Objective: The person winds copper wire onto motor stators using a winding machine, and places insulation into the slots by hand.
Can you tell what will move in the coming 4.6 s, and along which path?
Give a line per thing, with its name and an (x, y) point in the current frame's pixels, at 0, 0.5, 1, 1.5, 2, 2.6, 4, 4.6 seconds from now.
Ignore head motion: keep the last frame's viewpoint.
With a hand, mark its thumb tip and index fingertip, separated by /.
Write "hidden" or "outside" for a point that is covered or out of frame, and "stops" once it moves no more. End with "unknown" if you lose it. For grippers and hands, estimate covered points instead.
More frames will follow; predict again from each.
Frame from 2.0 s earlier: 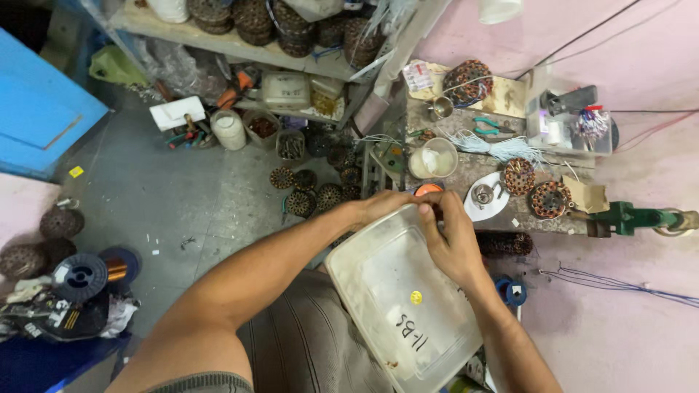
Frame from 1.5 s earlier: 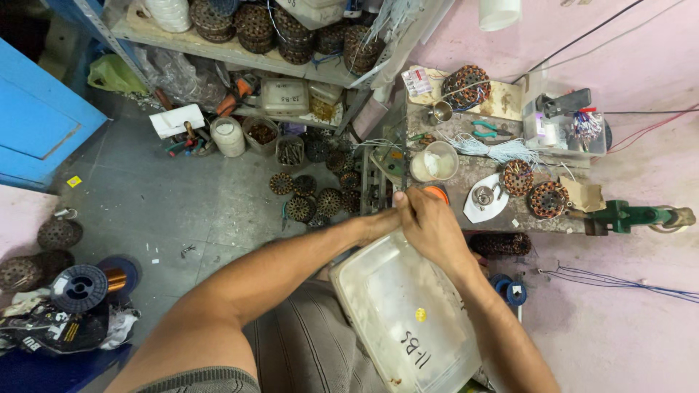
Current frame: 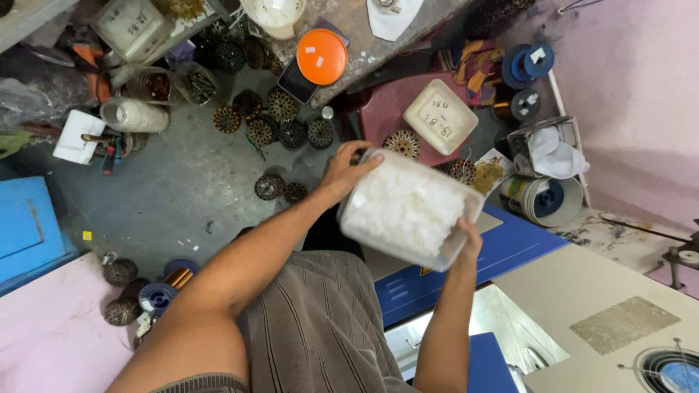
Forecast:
translucent plastic tub of insulation pieces: (411, 210) (484, 154) (495, 189) (495, 189) (495, 189) (495, 189) hidden hidden
small bunch of white insulation pieces: hidden hidden hidden (507, 204) (514, 201) (417, 255) outside outside
left hand: (377, 164)/(368, 152) (337, 205)/(329, 207) (335, 218)/(328, 217) (332, 227)/(325, 227) (334, 232)/(329, 230) (401, 268)/(409, 250) outside outside
right hand: (462, 223)/(464, 201) (508, 176)/(518, 163) (458, 180)/(475, 171) (513, 185)/(510, 179) (518, 181)/(514, 176) (420, 245)/(416, 237) outside outside

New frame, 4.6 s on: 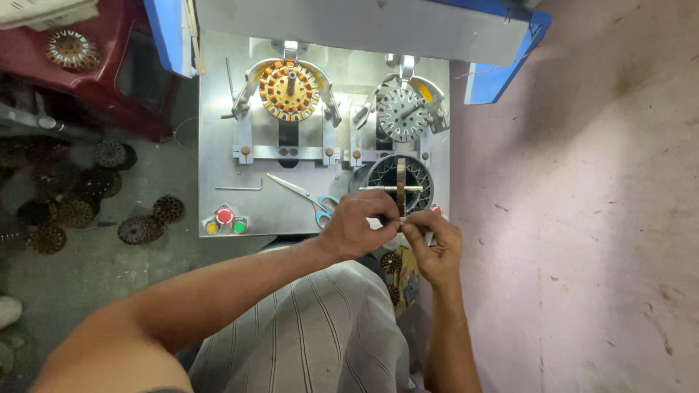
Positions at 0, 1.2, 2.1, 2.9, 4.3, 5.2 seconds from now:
small bunch of white insulation pieces: (401, 224) (397, 186) (391, 189) (416, 195) (418, 179) (411, 182)
unwound brownish stator with shaft: (401, 186) (396, 187) (390, 189) hidden (396, 200) hidden
left hand: (396, 220)/(393, 215) (384, 186)/(387, 182) (381, 191)/(385, 185) (411, 198)/(415, 183) (409, 179)/(408, 173) (402, 195)/(397, 186)
right hand: (404, 221)/(406, 218) (406, 189)/(406, 182) (398, 193)/(397, 184) (440, 176)/(416, 171) (422, 184)/(423, 180) (415, 195)/(417, 183)

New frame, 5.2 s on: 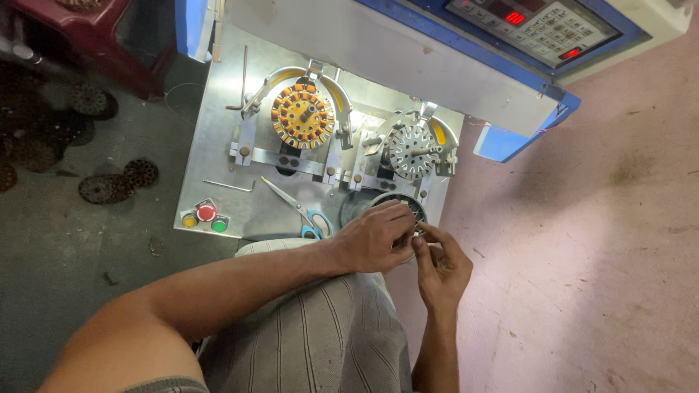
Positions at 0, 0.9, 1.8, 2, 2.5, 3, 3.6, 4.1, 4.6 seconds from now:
small bunch of white insulation pieces: (418, 229) (400, 227) (405, 234) (404, 232) (405, 231) (403, 238) hidden hidden (420, 244)
unwound brownish stator with shaft: hidden (395, 237) (393, 239) (393, 238) (396, 234) (395, 237) (392, 227) (390, 218) hidden
left hand: (409, 243)/(406, 233) (398, 276)/(403, 210) (326, 125)/(265, 84) (328, 124)/(267, 87) (395, 277)/(400, 201) (388, 278)/(402, 205) (408, 268)/(413, 246) (404, 280)/(416, 270) (411, 244)/(410, 237)
right hand: (418, 241)/(422, 230) (407, 232)/(407, 225) (406, 237)/(409, 228) (406, 235)/(408, 227) (406, 233)/(409, 227) (401, 244)/(405, 236) (454, 240)/(417, 227) (453, 250)/(411, 241) (425, 252)/(431, 245)

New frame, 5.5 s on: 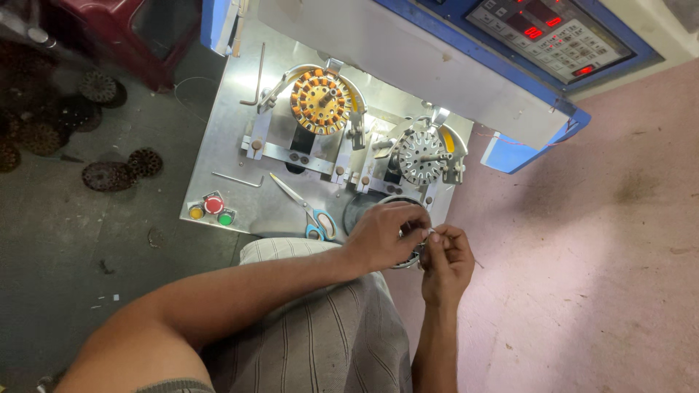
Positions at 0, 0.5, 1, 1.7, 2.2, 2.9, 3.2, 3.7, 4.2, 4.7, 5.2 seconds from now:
small bunch of white insulation pieces: (430, 233) (429, 240) (420, 234) (417, 237) (411, 237) (414, 232) (418, 232) (425, 233) (433, 234) (438, 237) (423, 238)
left hand: (425, 233)/(424, 226) (426, 241)/(425, 234) (413, 246)/(418, 223) (397, 272)/(428, 211) (397, 235)/(401, 220) (403, 232)/(408, 222) (433, 263)/(442, 255) (429, 267)/(431, 260) (435, 226)/(440, 213) (432, 240)/(429, 232) (420, 246)/(420, 233)
right hand: (434, 236)/(437, 232) (436, 241)/(438, 239) (423, 239)/(428, 231) (418, 239)/(419, 233) (415, 242)/(419, 235) (427, 235)/(421, 228) (481, 237)/(435, 217) (475, 242)/(427, 224) (431, 244)/(444, 233) (444, 240)/(446, 236) (426, 240)/(430, 232)

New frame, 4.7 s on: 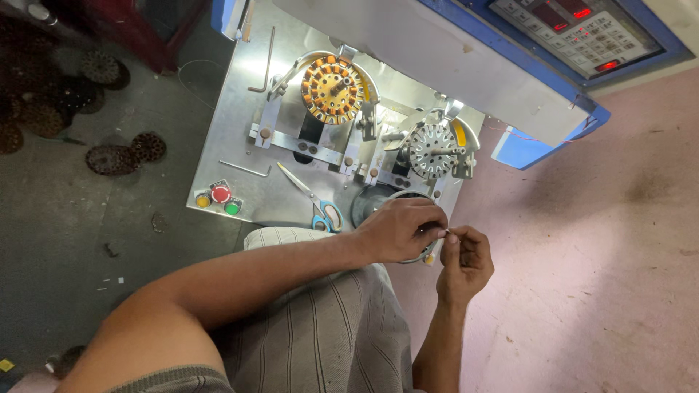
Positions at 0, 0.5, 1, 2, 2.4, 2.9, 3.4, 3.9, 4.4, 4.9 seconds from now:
small bunch of white insulation pieces: (447, 231) (431, 231) (427, 227) (416, 227) (418, 229) hidden hidden hidden hidden hidden
unwound brownish stator with shaft: hidden (418, 232) (415, 233) (415, 229) (416, 229) (413, 224) (414, 223) (415, 224) (404, 223) hidden
left hand: (442, 234)/(439, 226) (429, 240)/(429, 227) (406, 267)/(438, 203) (409, 229)/(413, 219) (407, 226)/(407, 220) (406, 216)/(407, 212) (407, 216)/(408, 215) (410, 223)/(405, 219) (400, 217)/(395, 212) (378, 225)/(375, 219)
right hand: (452, 235)/(455, 231) (434, 234)/(438, 226) (427, 228)/(430, 223) (422, 234)/(426, 227) (425, 239)/(425, 229) (424, 239)/(421, 226) (428, 241)/(422, 228) (428, 245)/(420, 231) (416, 241)/(409, 227) (415, 171)/(370, 162)

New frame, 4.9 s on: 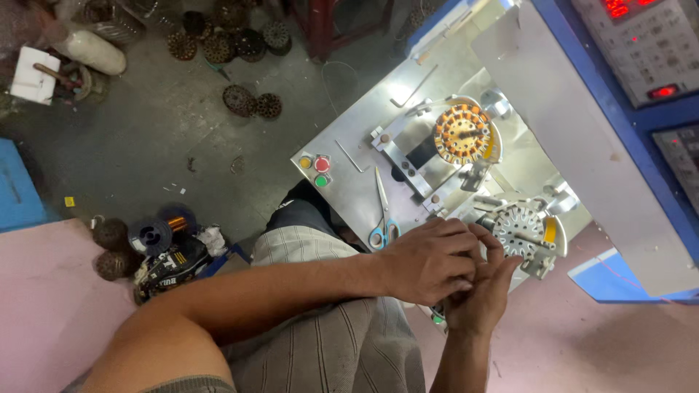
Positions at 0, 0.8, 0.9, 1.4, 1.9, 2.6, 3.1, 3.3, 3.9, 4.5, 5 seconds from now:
small bunch of white insulation pieces: hidden (414, 212) (403, 179) (406, 177) (491, 293) (490, 346) (471, 336) (466, 330) (460, 303) (455, 298) (456, 289)
left hand: (467, 288)/(468, 280) (401, 212)/(412, 199) (394, 178)/(399, 170) (397, 175)/(403, 166) (488, 285)/(484, 287) (491, 344)/(496, 339) (470, 337)/(474, 330) (464, 332)/(470, 327) (421, 318)/(484, 288) (436, 308)/(483, 279) (452, 283)/(456, 279)
right hand: (524, 262)/(477, 230) (426, 189)/(411, 178) (413, 184)/(412, 167) (417, 182)/(424, 176) (478, 293)/(495, 301) (486, 352)/(495, 352) (464, 338)/(470, 339) (460, 330)/(471, 326) (460, 308)/(467, 305) (452, 304)/(466, 298) (453, 300)/(461, 298)

